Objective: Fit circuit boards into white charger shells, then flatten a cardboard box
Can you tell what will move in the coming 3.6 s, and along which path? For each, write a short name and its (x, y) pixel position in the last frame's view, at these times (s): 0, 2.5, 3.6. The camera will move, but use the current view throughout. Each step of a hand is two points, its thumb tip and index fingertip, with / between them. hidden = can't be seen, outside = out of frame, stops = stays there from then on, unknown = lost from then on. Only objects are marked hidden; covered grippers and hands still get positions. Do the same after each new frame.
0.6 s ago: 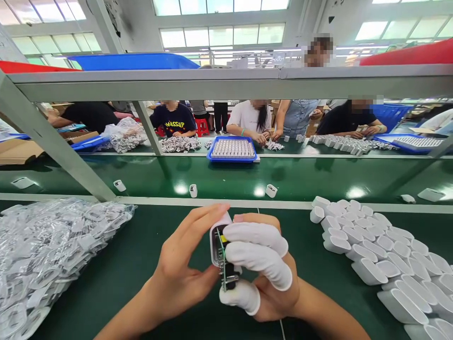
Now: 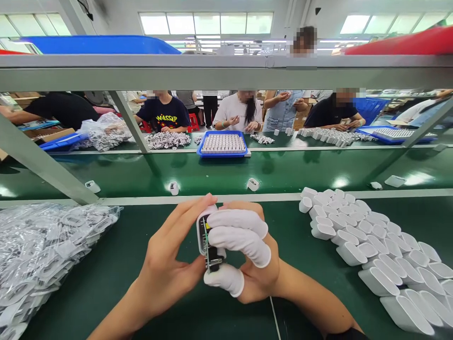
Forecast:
white charger shell: (204, 230) hidden (177, 316)
small green circuit board: (210, 246) hidden (183, 314)

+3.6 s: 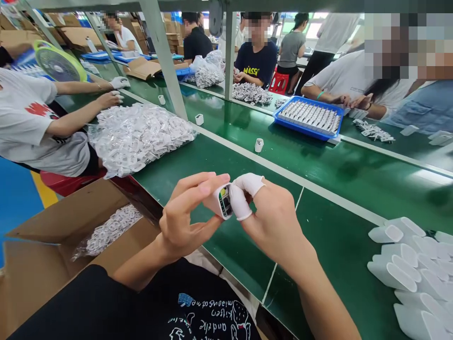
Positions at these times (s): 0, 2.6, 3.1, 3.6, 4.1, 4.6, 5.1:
white charger shell: (219, 200) hidden (359, 190) stops
white charger shell: hidden hidden hidden hidden (235, 214) (233, 226) (188, 313)
left hand: (226, 206)/(214, 190) (209, 217)/(216, 217) (370, 209)/(374, 208) unknown

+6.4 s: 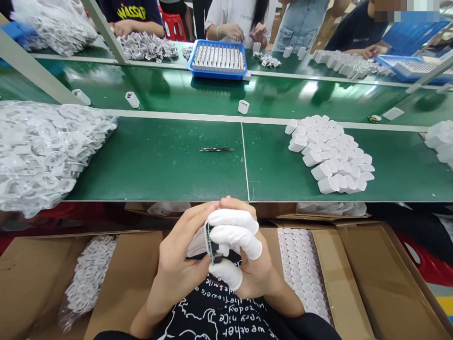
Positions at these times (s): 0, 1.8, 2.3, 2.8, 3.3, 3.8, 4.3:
white charger shell: (200, 241) hidden (225, 168) (203, 186) (234, 215) (242, 215) (240, 216)
small green circuit board: (214, 244) hidden hidden (201, 186) (240, 218) (254, 220) (252, 220)
yellow and black utility knife: hidden hidden hidden (131, 251) (201, 222) (217, 211) (215, 211)

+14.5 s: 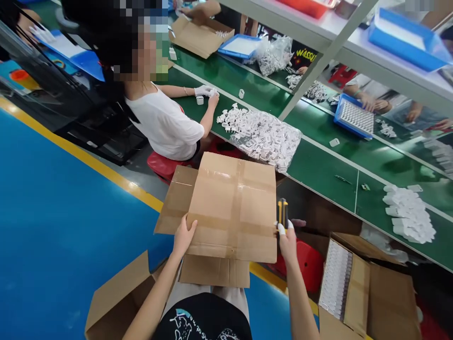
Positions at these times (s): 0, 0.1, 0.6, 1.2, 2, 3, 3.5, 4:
yellow and black utility knife: (283, 215) (267, 202) (241, 169) (242, 177) (241, 232) (283, 302) (310, 201) (306, 174)
taped brown cardboard box: (234, 208) (232, 206) (232, 206) (232, 211) (238, 221) (236, 210) (227, 216) (230, 221)
left hand: (194, 218)/(187, 213) (194, 217)/(187, 214) (200, 220)/(189, 212) (205, 229)/(200, 217) (209, 227)/(203, 214) (206, 229)/(202, 221) (195, 234)/(189, 228) (203, 223)/(190, 220)
right hand: (277, 221)/(276, 220) (264, 206)/(263, 209) (238, 170)/(241, 171) (235, 182)/(240, 182) (233, 237)/(238, 236) (282, 300)/(276, 300) (302, 201)/(302, 203) unknown

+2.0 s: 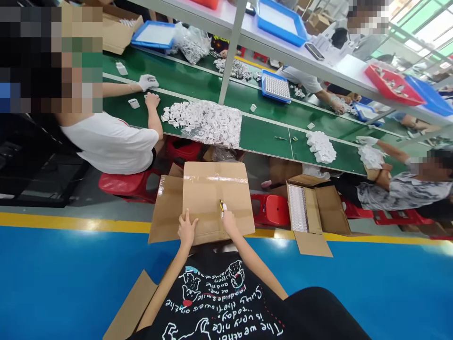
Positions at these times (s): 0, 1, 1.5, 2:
yellow and black utility knife: (223, 208) (266, 237) (264, 162) (255, 143)
left hand: (196, 218)/(186, 210) (194, 221)/(188, 216) (186, 230)/(179, 229) (190, 218)/(177, 222)
right hand: (218, 215)/(222, 212) (265, 235)/(262, 239) (259, 165)/(260, 166) unknown

